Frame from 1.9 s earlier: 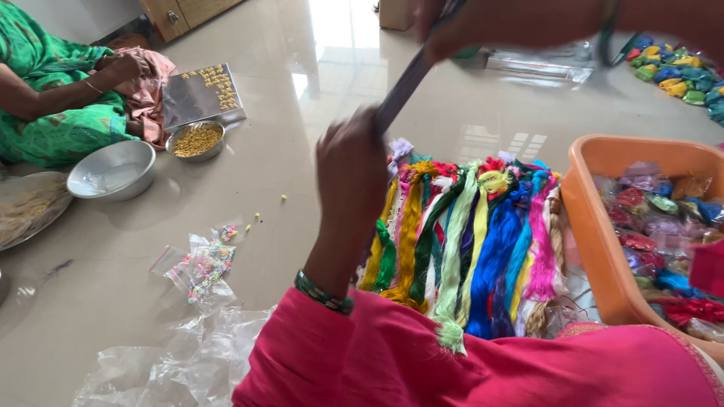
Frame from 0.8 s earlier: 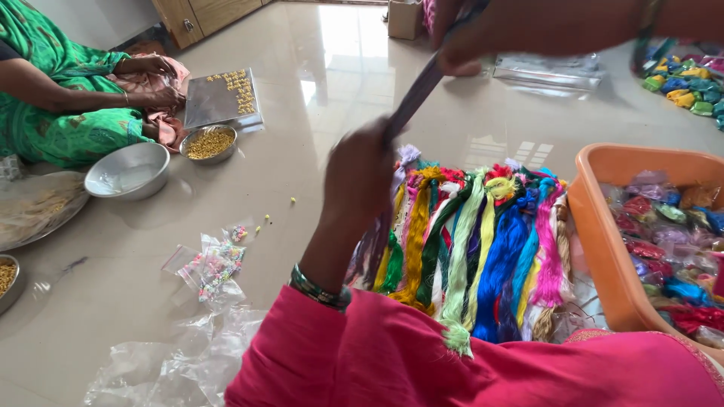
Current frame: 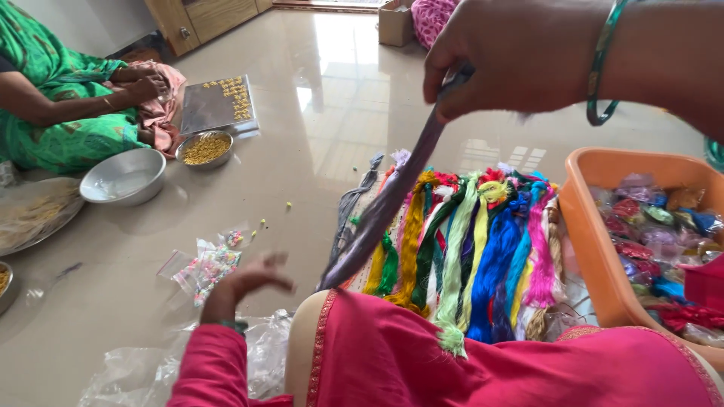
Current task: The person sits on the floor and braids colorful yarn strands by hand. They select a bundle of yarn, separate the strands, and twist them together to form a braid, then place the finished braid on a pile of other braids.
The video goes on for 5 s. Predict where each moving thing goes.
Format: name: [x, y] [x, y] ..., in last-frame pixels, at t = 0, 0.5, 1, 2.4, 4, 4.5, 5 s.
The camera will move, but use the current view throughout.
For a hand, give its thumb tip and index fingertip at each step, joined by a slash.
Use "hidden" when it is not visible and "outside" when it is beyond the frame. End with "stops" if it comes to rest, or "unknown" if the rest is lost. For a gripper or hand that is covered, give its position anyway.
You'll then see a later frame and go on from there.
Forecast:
grey yarn bundle: [387, 203] [410, 149] [386, 173] [381, 157] hidden [393, 146] [416, 182]
left hand: [293, 285]/[287, 253] [427, 144]/[430, 139] [345, 188]/[346, 180] [289, 253]/[286, 244] [378, 178]/[345, 104] [314, 241]/[322, 232] [311, 263]/[299, 212]
right hand: [438, 118]/[445, 98] [428, 146]/[443, 129] [446, 151]/[442, 133] [477, 46]/[476, 32] unknown

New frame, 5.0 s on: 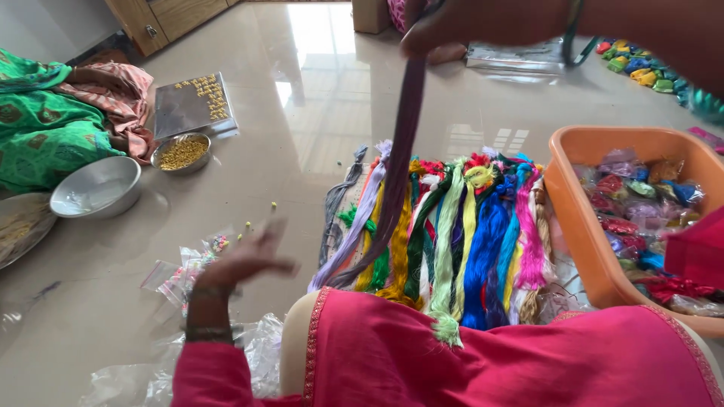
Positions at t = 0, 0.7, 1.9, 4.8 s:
grey yarn bundle: [396, 181] [375, 185] [355, 230] [355, 230]
left hand: [294, 271]/[278, 218] [282, 273]/[290, 286] [304, 304]/[303, 322] unknown
right hand: [410, 50]/[438, 51] [467, 90]/[469, 86] [586, 223]/[583, 223] [413, 367]/[390, 362]

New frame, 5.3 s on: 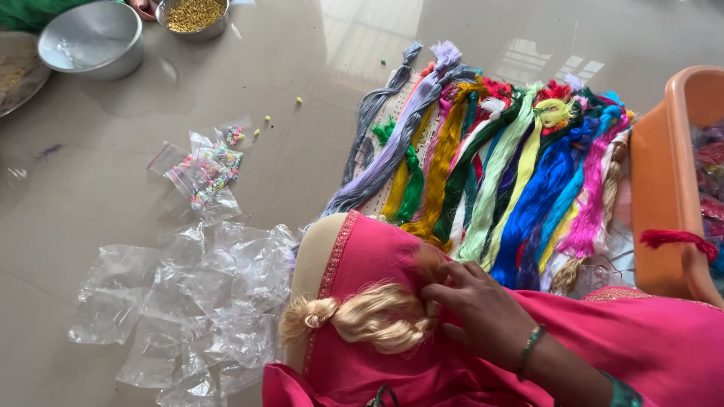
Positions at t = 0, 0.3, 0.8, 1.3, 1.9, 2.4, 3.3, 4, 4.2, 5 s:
golden beige yarn bundle: [373, 319] [385, 300] [441, 210] [420, 252] [403, 264] [383, 265] [339, 270] [374, 281] [385, 283] [396, 295]
right hand: [440, 327]/[420, 296] [466, 293]/[454, 270] [479, 236]/[444, 192] [533, 249]/[510, 248] [529, 265]/[512, 259] [454, 291]/[446, 272] [361, 281]/[349, 261] [395, 295]/[390, 277] [411, 286]/[400, 269] [414, 299]/[401, 274]

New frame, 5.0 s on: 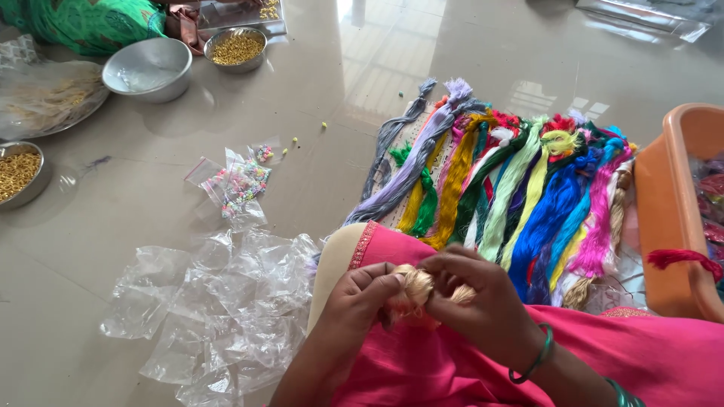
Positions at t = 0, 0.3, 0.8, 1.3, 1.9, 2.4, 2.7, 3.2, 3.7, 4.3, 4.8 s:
golden beige yarn bundle: [414, 289] [407, 289] [394, 273] [369, 283] [512, 224] [527, 205] [575, 188] [623, 181] [601, 181] [651, 115] [544, 144]
left hand: [395, 275]/[407, 286] [397, 272]/[408, 286] [372, 279]/[362, 272] [335, 259]/[330, 264] [239, 264]/[244, 260] [283, 273]/[277, 271] [289, 265]/[278, 258] [318, 238]/[303, 223] [440, 220]/[416, 162] [481, 213]/[480, 206] [538, 166]/[512, 121]
right hand: [430, 293]/[419, 270] [419, 288]/[415, 262] [498, 206]/[488, 184] [447, 308]/[443, 285] [638, 207]/[618, 209] [599, 177]/[575, 155] [635, 154]/[601, 134] [685, 137]/[634, 119] [668, 134]/[618, 109] outside [549, 140]/[544, 124]

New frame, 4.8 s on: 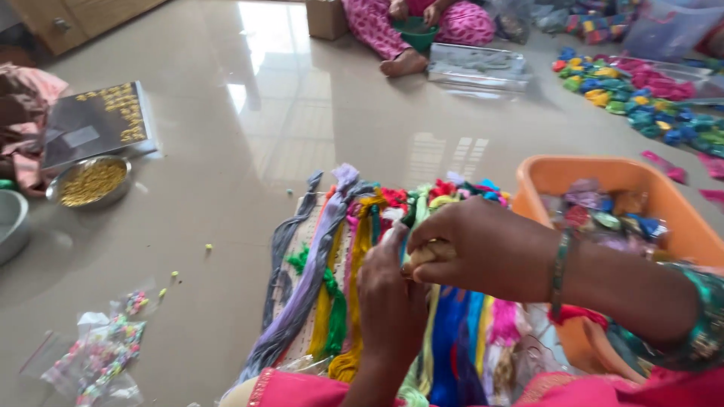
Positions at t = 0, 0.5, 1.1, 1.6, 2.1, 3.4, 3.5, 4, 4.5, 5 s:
golden beige yarn bundle: [423, 258] [465, 182] [530, 287] [501, 228] [543, 239] [502, 230] [492, 229] [530, 293] [494, 266] [531, 259]
left hand: [427, 273]/[389, 230] [390, 286]/[381, 278] [467, 289]/[437, 224] [415, 306]/[412, 302] [367, 313]/[355, 307] [482, 242]/[471, 222] [432, 277]/[427, 267] [480, 293]/[415, 218] [416, 341]/[412, 338] [554, 285]/[550, 260]
right hand: [423, 266]/[416, 243] [550, 90]/[552, 72] [564, 217]/[555, 188] [622, 135]/[620, 109] [653, 128]/[658, 99] [568, 221]/[569, 182] [598, 180]/[598, 148] [594, 204]/[598, 175] [615, 202]/[622, 180] [577, 283]/[534, 242]

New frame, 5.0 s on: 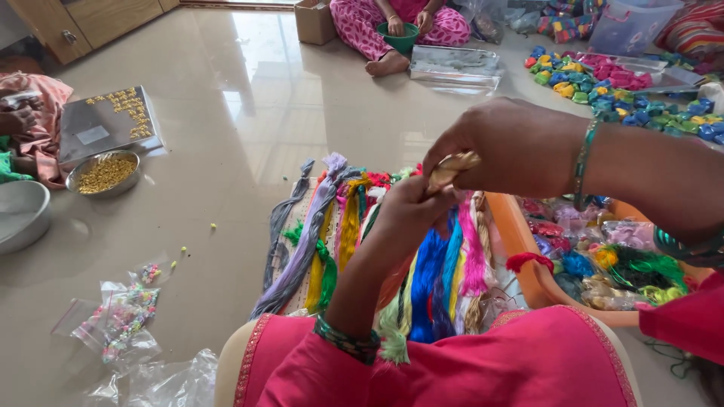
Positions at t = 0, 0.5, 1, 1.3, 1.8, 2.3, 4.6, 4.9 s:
golden beige yarn bundle: [436, 187] [423, 213] [400, 214] [403, 223] [393, 239] [396, 223] [325, 227] [321, 231]
left hand: [456, 208]/[457, 194] [431, 215]/[443, 203] [391, 229]/[389, 220] [382, 297]/[364, 289] [409, 217]/[395, 146] [378, 287]/[371, 284] [361, 248]/[347, 244] [363, 253]/[351, 248]
right hand: [454, 191]/[430, 170] [460, 243]/[412, 169] [435, 185]/[419, 171] [444, 164]/[429, 146] [428, 183]/[404, 172] [430, 168]/[412, 156] outside/[480, 406] [506, 318]/[497, 313]

